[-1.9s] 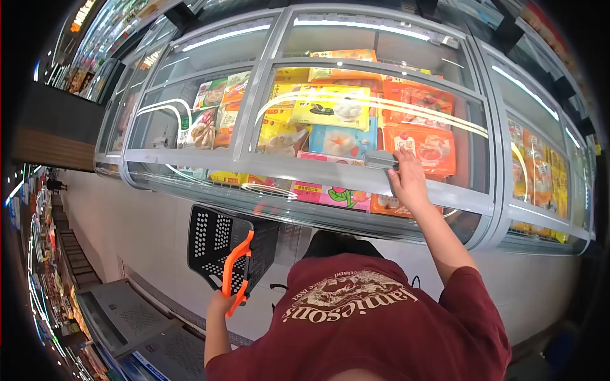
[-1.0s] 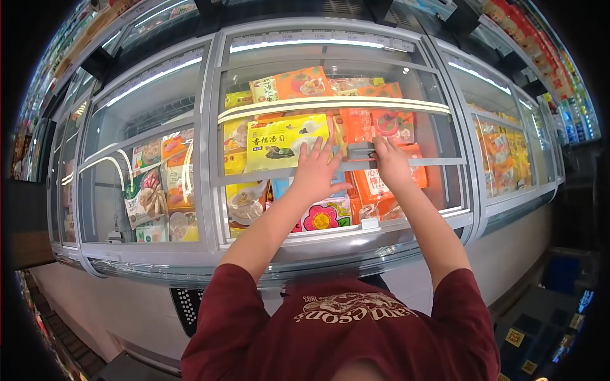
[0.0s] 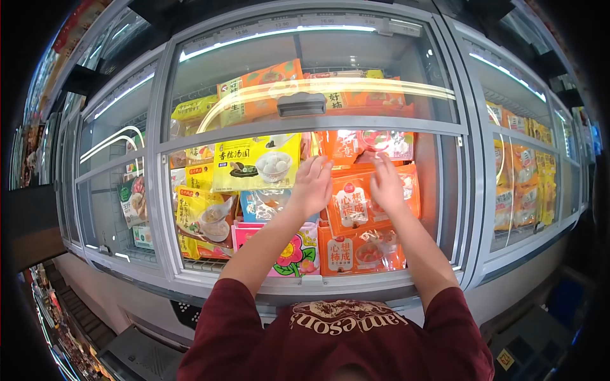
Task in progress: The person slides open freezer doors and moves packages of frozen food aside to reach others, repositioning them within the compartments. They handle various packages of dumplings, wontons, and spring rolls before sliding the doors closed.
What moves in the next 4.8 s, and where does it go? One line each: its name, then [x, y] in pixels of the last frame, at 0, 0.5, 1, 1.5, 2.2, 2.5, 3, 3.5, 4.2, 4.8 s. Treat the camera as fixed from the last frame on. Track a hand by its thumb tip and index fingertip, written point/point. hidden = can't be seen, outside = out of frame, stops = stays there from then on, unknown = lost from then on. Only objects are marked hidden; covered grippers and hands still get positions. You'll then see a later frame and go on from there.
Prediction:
orange and pink tangyuan package: [367, 143] [363, 132] [367, 146] [299, 159] [293, 164] [355, 144] [369, 152] [364, 148] stops
orange tangyuan package with cream label: [360, 98] [355, 99] [358, 108] [376, 101] [369, 143] [361, 115] stops
left hand: [331, 180]/[332, 161] [338, 121]/[330, 119] [339, 135]/[339, 129] [246, 148]/[248, 142] [239, 157]/[244, 153] [315, 124]/[316, 122] [336, 130]/[328, 123] [338, 195]/[323, 191] [321, 242]/[315, 225] [335, 247]/[336, 232]
right hand: [375, 174]/[374, 158] [389, 94]/[405, 92] [398, 99]/[397, 99] [420, 105]/[417, 109] [395, 134]/[396, 135] [413, 146]/[416, 139] [398, 173]/[408, 173] [400, 182]/[418, 182] [388, 223]/[388, 207] [390, 235]/[390, 229]

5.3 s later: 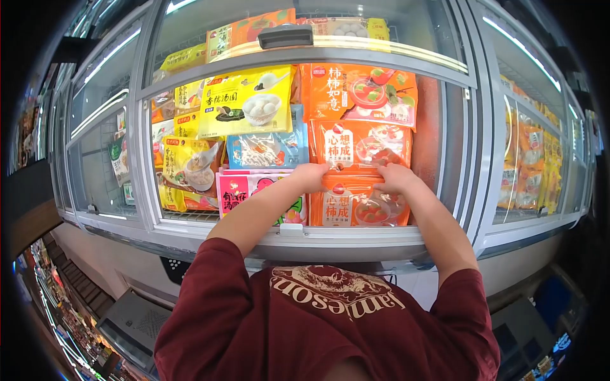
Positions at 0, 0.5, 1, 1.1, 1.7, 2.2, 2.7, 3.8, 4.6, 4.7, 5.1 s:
orange tangyuan package with white label: [362, 202] [361, 200] [364, 176] [366, 157] [364, 150] stops
left hand: [325, 193]/[324, 176] [327, 190]/[329, 173] [328, 147]/[324, 143] [329, 132]/[323, 129] [334, 185]/[355, 150] [341, 122]/[323, 94] [326, 98]/[311, 89] [324, 113]/[316, 97] [205, 105]/[208, 105] [204, 83]/[205, 86] [216, 59]/[220, 65]
right hand: [377, 186]/[380, 175] [378, 186]/[381, 179] [392, 153]/[394, 152] [396, 133]/[396, 129] [382, 184]/[389, 139] [384, 113]/[397, 95] [402, 100]/[407, 102] [407, 109]/[409, 107] [306, 104]/[314, 85] [291, 136]/[293, 118] [336, 165]/[336, 150]

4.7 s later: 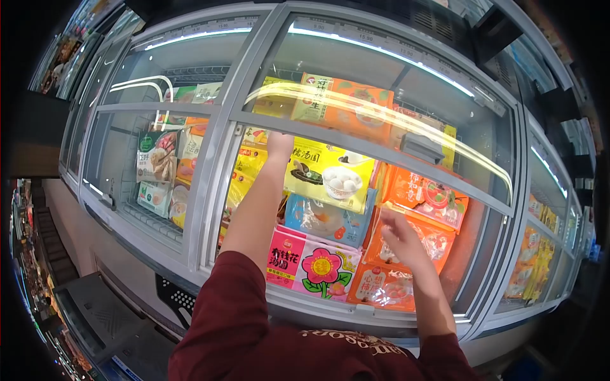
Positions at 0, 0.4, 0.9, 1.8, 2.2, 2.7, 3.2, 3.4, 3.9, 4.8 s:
orange tangyuan package with cream label: [343, 107] [350, 110] [354, 102] [296, 87] [302, 104] [354, 114] [354, 114] [357, 109] [363, 86] [352, 112]
left hand: [292, 130]/[288, 131] [314, 112]/[312, 117] [323, 106]/[319, 102] [259, 114]/[262, 111] [259, 124]/[259, 123] [320, 104]/[313, 108] [320, 102]/[310, 108] [320, 94]/[316, 100] [319, 74]/[322, 80] [315, 112]/[316, 91]
right hand: [383, 230]/[386, 212] [409, 262]/[412, 249] [405, 268]/[405, 262] [402, 265]/[401, 260] stops

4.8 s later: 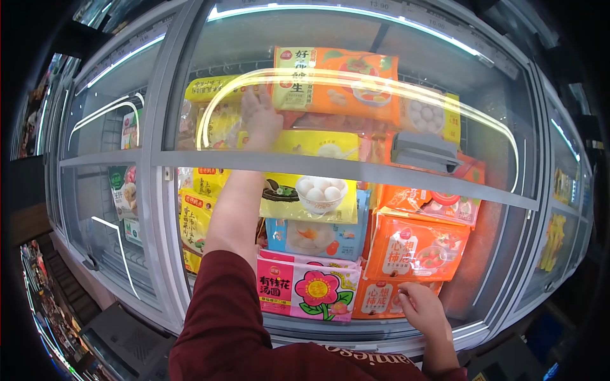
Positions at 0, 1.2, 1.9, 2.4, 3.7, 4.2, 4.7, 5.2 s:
yellow tangyuan package: [303, 189] [299, 186] [288, 186] [298, 198] [314, 184] [313, 170] [313, 162] [311, 165]
left hand: [275, 107]/[268, 82] [285, 153]/[286, 138] [242, 204]/[235, 198] [257, 209]/[252, 206] [268, 188]/[258, 173] [269, 172]/[259, 156] [272, 163]/[261, 150] [276, 185]/[249, 177]
right hand: [404, 297]/[404, 288] [406, 294]/[405, 286] [336, 204]/[353, 191] [343, 207]/[344, 201] [357, 192]/[375, 175] [361, 174]/[381, 158] [362, 161]/[377, 150] [345, 194]/[363, 168]

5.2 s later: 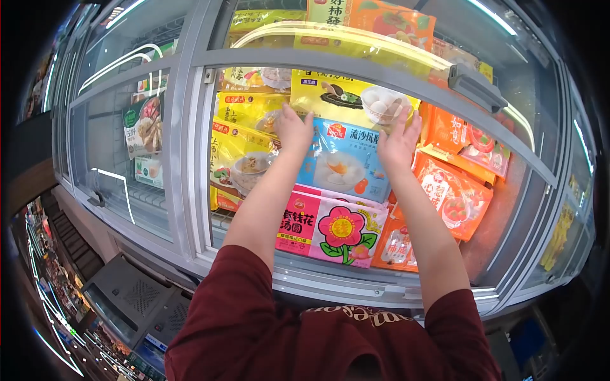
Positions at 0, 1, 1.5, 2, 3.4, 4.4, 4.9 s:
black shopping basket with orange handle: [187, 278] [187, 278] [187, 278] [187, 278] [187, 278] [189, 289] [153, 273]
sliding glass freezer door: [396, 27] [396, 27] [396, 27] [396, 27] [361, 175] [383, 174] [383, 174]
left hand: [311, 115]/[282, 105] [307, 220]/[314, 183] [318, 205]/[312, 200] [319, 207]/[309, 195] [254, 294]/[225, 283] [222, 339]/[217, 334] [169, 312]/[168, 309]
right hand: [383, 130]/[404, 106] [360, 230]/[361, 202] [363, 218]/[363, 209] [360, 215]/[365, 208] [381, 302]/[395, 293] [218, 326]/[202, 320] [159, 299]/[151, 293]

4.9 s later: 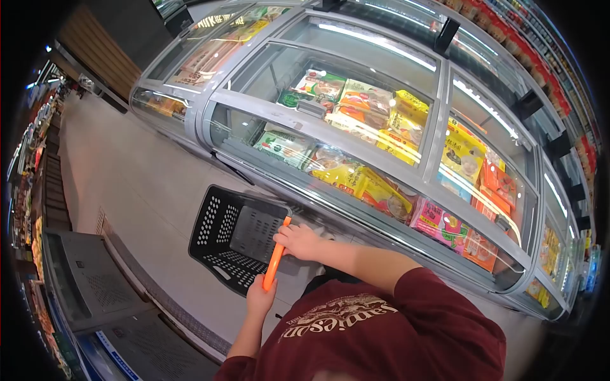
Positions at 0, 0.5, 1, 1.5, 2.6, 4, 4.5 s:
black shopping basket with orange handle: [240, 240] [195, 213] [171, 192] [172, 179] [172, 179] [172, 179] hidden
sliding glass freezer door: [329, 100] [329, 100] [329, 100] [324, 99] [337, 78] [339, 62] [339, 62]
green and white dumpling bag: [300, 105] [300, 105] [300, 105] [300, 105] [300, 105] [300, 112] [303, 126]
left hand: [276, 280]/[267, 280] [203, 253]/[198, 252] [157, 228]/[153, 227] [195, 157]/[192, 145] [326, 84]/[325, 71] [273, 99]/[269, 102] [287, 117]/[274, 109]
right hand: [284, 253]/[279, 240] [214, 225]/[210, 217] [249, 155]/[249, 146] [315, 129]/[331, 114] [339, 88]/[345, 74] [326, 113]/[335, 116] [315, 131]/[318, 135]

